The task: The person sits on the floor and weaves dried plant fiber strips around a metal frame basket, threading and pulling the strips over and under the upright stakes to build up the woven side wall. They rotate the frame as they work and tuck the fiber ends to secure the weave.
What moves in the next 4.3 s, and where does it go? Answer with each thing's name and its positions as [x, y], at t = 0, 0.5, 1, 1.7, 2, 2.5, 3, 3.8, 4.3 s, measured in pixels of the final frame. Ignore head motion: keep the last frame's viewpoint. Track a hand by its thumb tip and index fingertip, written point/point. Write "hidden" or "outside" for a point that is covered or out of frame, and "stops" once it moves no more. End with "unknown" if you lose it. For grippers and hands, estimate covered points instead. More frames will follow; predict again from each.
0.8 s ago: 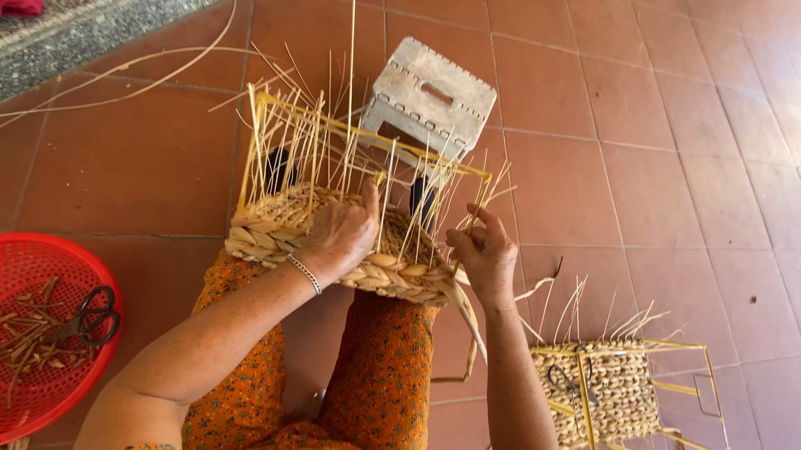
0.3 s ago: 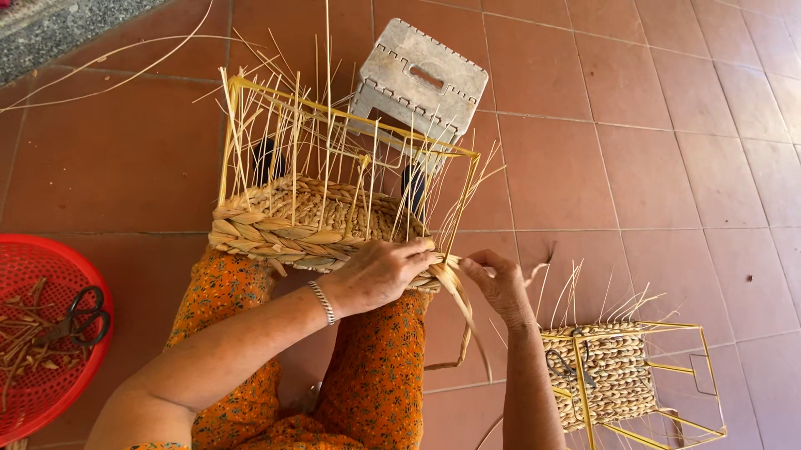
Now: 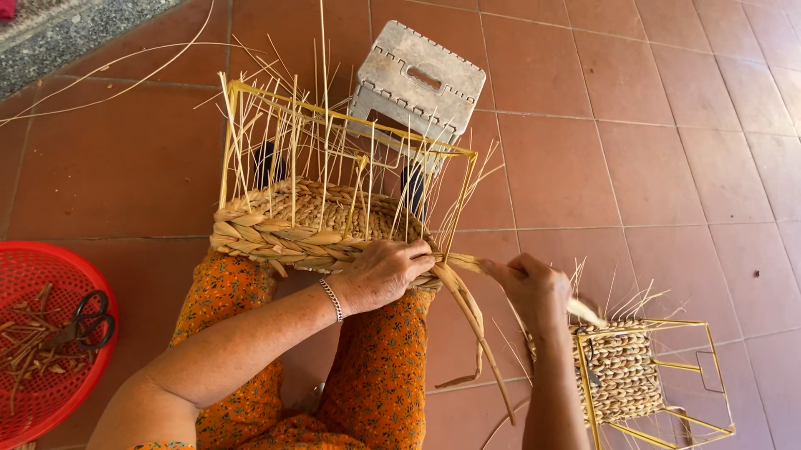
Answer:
wide dried fiber strip with curled tip: [526, 283] [381, 347] [359, 337] [416, 349] stops
long dried fiber strip: [478, 335] [461, 298] [528, 251] [520, 213] [481, 180] [472, 177] [432, 210] [189, 260] [214, 280]
short stiff dried fiber strip: [483, 344] [512, 315] [539, 287] [484, 192] [491, 201] [420, 210] [409, 235] [392, 274] hidden
left hand: [422, 265]/[433, 262] [434, 279]/[442, 267] [392, 248]/[412, 263] [415, 325]/[433, 314] [423, 256]/[434, 234] [435, 228]/[433, 191] [401, 291]/[407, 291] [303, 309]/[318, 306] [424, 256]/[424, 246]
right hand: [490, 266]/[508, 273] [439, 332]/[423, 321] [459, 261]/[449, 253] [445, 244]/[453, 232] [440, 242]/[440, 235] [445, 248]/[436, 235] [436, 242]/[432, 243] [438, 241]/[447, 233] [439, 282]/[441, 248]

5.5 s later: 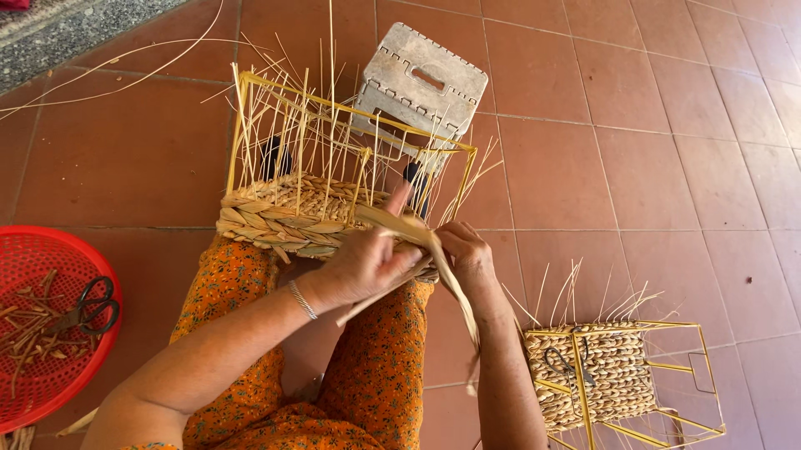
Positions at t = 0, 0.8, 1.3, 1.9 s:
wide dried fiber strip with curled tip: [443, 265] [136, 335] [247, 198] [294, 214]
long dried fiber strip: [78, 425] [276, 322] [259, 332] [209, 301]
short stiff dried fiber strip: [378, 296] [385, 297] [393, 289] hidden
left hand: [413, 251]/[409, 196] [275, 227]/[278, 229] [540, 419]/[551, 394] [349, 263]/[348, 249]
right hand: [426, 243]/[426, 237] [428, 226]/[448, 210] [435, 222]/[440, 219] [433, 250]/[423, 231]

